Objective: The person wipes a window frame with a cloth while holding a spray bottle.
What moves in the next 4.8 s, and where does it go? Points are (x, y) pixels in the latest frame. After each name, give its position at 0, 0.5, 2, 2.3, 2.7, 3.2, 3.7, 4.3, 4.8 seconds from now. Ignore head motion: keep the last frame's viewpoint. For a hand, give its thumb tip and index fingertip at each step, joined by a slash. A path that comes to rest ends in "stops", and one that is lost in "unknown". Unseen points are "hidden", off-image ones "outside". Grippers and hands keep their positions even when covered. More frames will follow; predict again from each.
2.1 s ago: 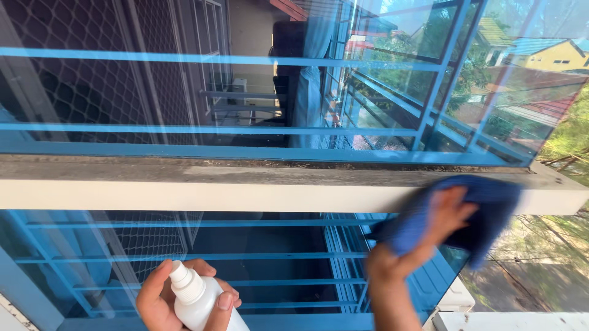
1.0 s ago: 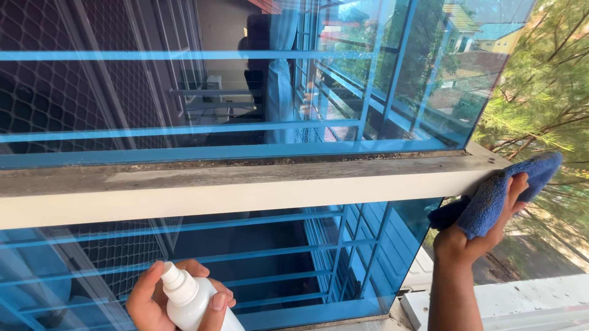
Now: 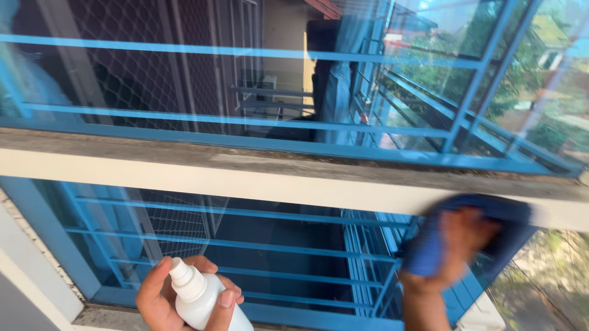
blue microfiber cloth: (467, 234) (411, 225) (484, 232) (364, 222) (257, 208) (454, 236) (468, 239) (246, 207) (449, 236)
white spray bottle: (204, 299) (173, 286) (164, 291) (157, 294) (148, 296) (151, 301) (156, 306) (127, 310) (145, 312)
left hand: (230, 286)/(171, 256) (200, 275)/(142, 244) (193, 281)/(134, 250) (189, 283)/(131, 252) (180, 286)/(120, 254) (184, 287)/(123, 256) (188, 293)/(129, 263) (162, 296)/(98, 264) (180, 297)/(116, 269)
right hand: (428, 243)/(448, 209) (360, 256)/(395, 204) (426, 258)/(501, 213) (381, 222)/(366, 201) (220, 241)/(213, 197) (399, 269)/(426, 213) (400, 268)/(454, 207) (214, 240)/(202, 198) (392, 268)/(420, 211)

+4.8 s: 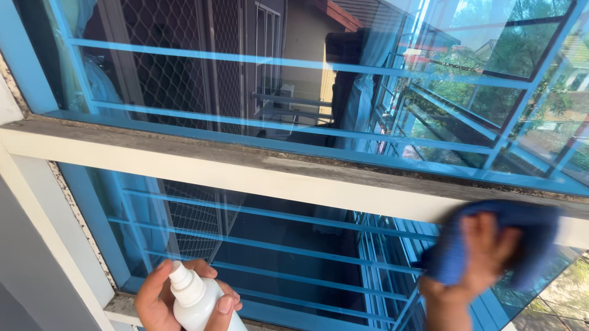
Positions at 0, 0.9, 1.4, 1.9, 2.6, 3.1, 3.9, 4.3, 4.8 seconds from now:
blue microfiber cloth: (495, 241) (347, 217) (261, 197) (439, 246) (249, 199) (200, 185) (415, 228) (302, 208) (346, 212)
white spray bottle: (201, 302) (172, 283) (123, 282) (103, 279) (62, 275) (40, 278) (104, 265) (106, 272) (91, 272)
left hand: (230, 289)/(175, 260) (201, 274)/(149, 242) (156, 272)/(95, 237) (140, 267)/(81, 237) (101, 267)/(43, 237) (80, 271)/(21, 240) (138, 258)/(82, 222) (141, 264)/(83, 228) (131, 265)/(69, 230)
right hand: (437, 270)/(463, 216) (298, 239)/(323, 192) (232, 228)/(225, 185) (409, 243)/(447, 204) (206, 222)/(224, 180) (174, 214)/(159, 175) (391, 237)/(447, 206) (256, 231)/(285, 181) (307, 245)/(317, 195)

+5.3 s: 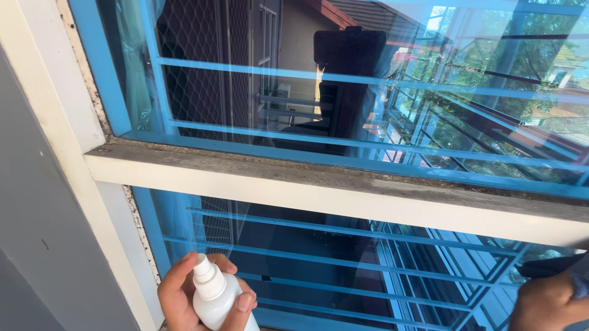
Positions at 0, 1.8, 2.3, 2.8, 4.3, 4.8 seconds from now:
blue microfiber cloth: hidden (476, 262) (421, 250) (363, 236) hidden (290, 224)
white spray bottle: (219, 296) (187, 299) (140, 305) (98, 315) (99, 327) outside
left hand: (249, 290)/(198, 251) (215, 287)/(168, 256) (170, 290)/(111, 267) (133, 296)/(66, 273) (136, 310)/(70, 279) (72, 325)/outside

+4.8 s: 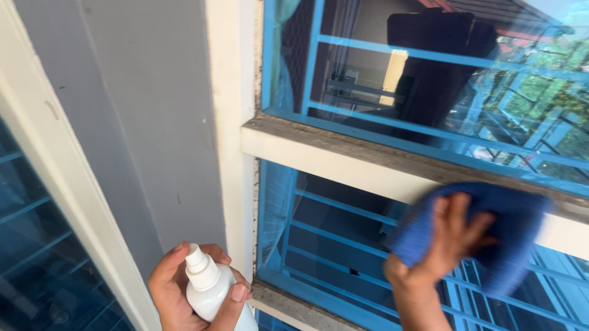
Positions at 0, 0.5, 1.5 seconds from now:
blue microfiber cloth: (471, 232) (279, 167) (543, 275)
white spray bottle: (214, 289) (177, 287) (228, 272)
left hand: (244, 280)/(189, 243) (208, 277)/(153, 244) (253, 264)/(207, 229)
right hand: (401, 255)/(441, 200) (250, 189)/(250, 144) (493, 255)/(564, 216)

